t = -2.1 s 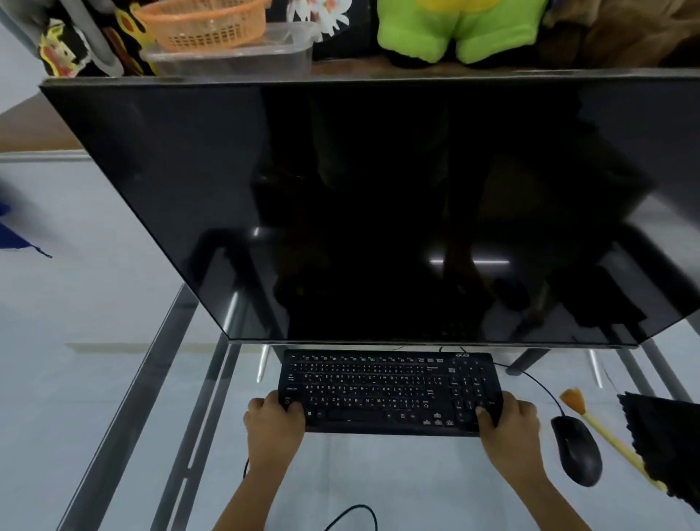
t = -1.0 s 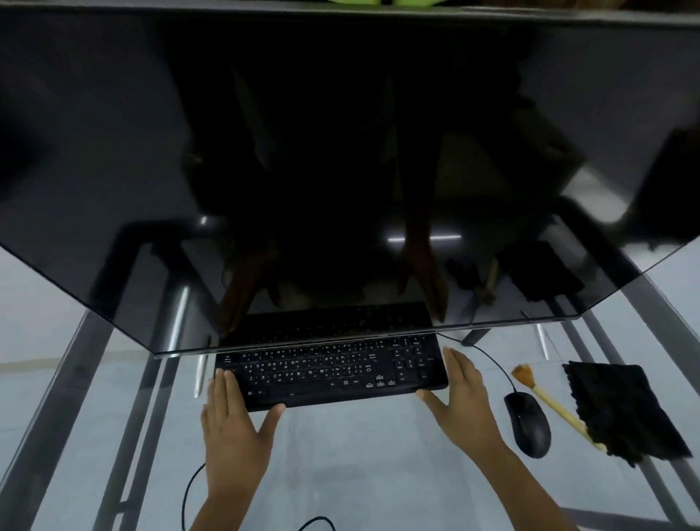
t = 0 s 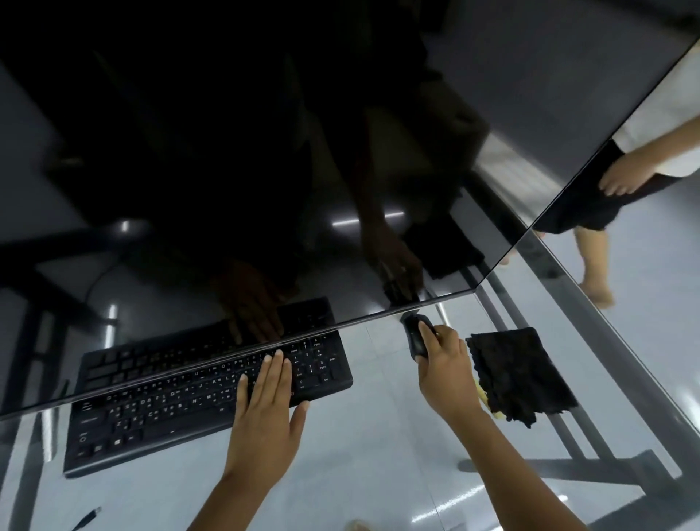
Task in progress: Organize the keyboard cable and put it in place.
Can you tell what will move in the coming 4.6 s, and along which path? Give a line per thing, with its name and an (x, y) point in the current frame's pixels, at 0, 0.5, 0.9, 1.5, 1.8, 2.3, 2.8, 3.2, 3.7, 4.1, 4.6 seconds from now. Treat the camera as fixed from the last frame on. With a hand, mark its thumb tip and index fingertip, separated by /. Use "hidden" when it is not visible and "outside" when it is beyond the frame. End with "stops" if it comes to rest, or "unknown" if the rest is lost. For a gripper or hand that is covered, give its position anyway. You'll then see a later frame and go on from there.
black USB cable: (85, 520) (85, 520) (85, 520) outside outside outside outside hidden hidden hidden hidden
left hand: (303, 400)/(284, 365) (294, 403)/(274, 367) (127, 494)/(102, 462) outside (94, 520)/(104, 525) outside/(47, 510) outside/(31, 422) unknown
right hand: (421, 362)/(424, 328) (423, 359)/(426, 327) (347, 405)/(342, 371) (243, 460)/(235, 418) (129, 526)/(94, 461) (110, 482)/(99, 458) outside unknown

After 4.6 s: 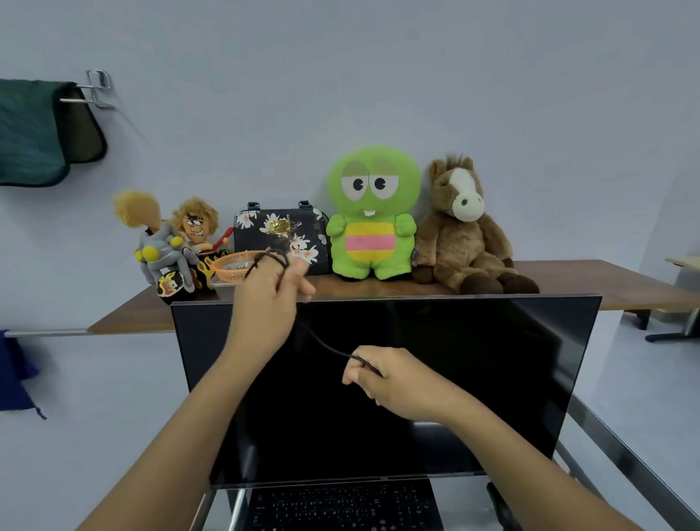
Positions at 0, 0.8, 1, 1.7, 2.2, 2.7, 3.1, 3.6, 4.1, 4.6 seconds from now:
black USB cable: (301, 317) (343, 319) (334, 326) (343, 327) (355, 360) (370, 360) (381, 374) (395, 382) (396, 377) (440, 400)
left hand: (297, 260)/(306, 270) (322, 282)/(317, 315) (313, 291)/(311, 320) (351, 312)/(364, 326) (351, 300)/(382, 369) (368, 330)/(374, 350) (384, 364)/(378, 352) (390, 355)/(392, 354) (394, 366)/(396, 355) (435, 384)/(423, 389)
right hand: (352, 367)/(346, 382) (345, 337)/(346, 346) (352, 330)/(344, 345) (350, 341)/(342, 347) (356, 344)/(359, 333) (360, 333)/(367, 320) (379, 352)/(382, 344) (395, 352)/(387, 361) (413, 357)/(392, 357) (449, 398)/(431, 385)

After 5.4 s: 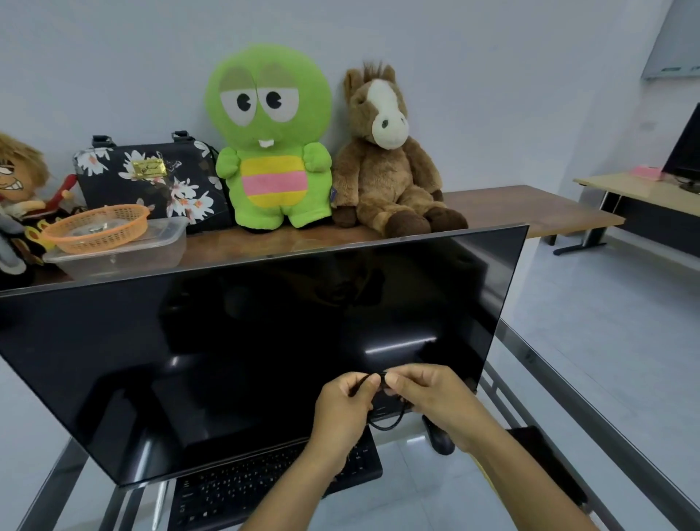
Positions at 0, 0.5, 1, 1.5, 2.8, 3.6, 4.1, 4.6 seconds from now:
black USB cable: (384, 403) (415, 450) (402, 455) (399, 440) (404, 432) hidden hidden hidden
yellow cleaning brush: (482, 464) (482, 464) (482, 464) (482, 464) (482, 447) (591, 200) (488, 222) (495, 231)
black cleaning cloth: (547, 460) (547, 460) (547, 460) (547, 460) (527, 466) (658, 199) (530, 209) (516, 219)
left hand: (376, 373)/(386, 382) (416, 455)/(399, 433) (411, 503)/(389, 483) (404, 466)/(384, 452) (490, 464)/(478, 447) (594, 193)/(585, 192) (480, 217)/(481, 224) (484, 222)/(484, 231)
right hand: (387, 378)/(377, 376) (426, 444)/(423, 442) (412, 488)/(410, 468) (406, 474)/(405, 443) (544, 472)/(555, 455) (642, 174)/(642, 168) (533, 199)/(533, 195) (505, 213)/(505, 214)

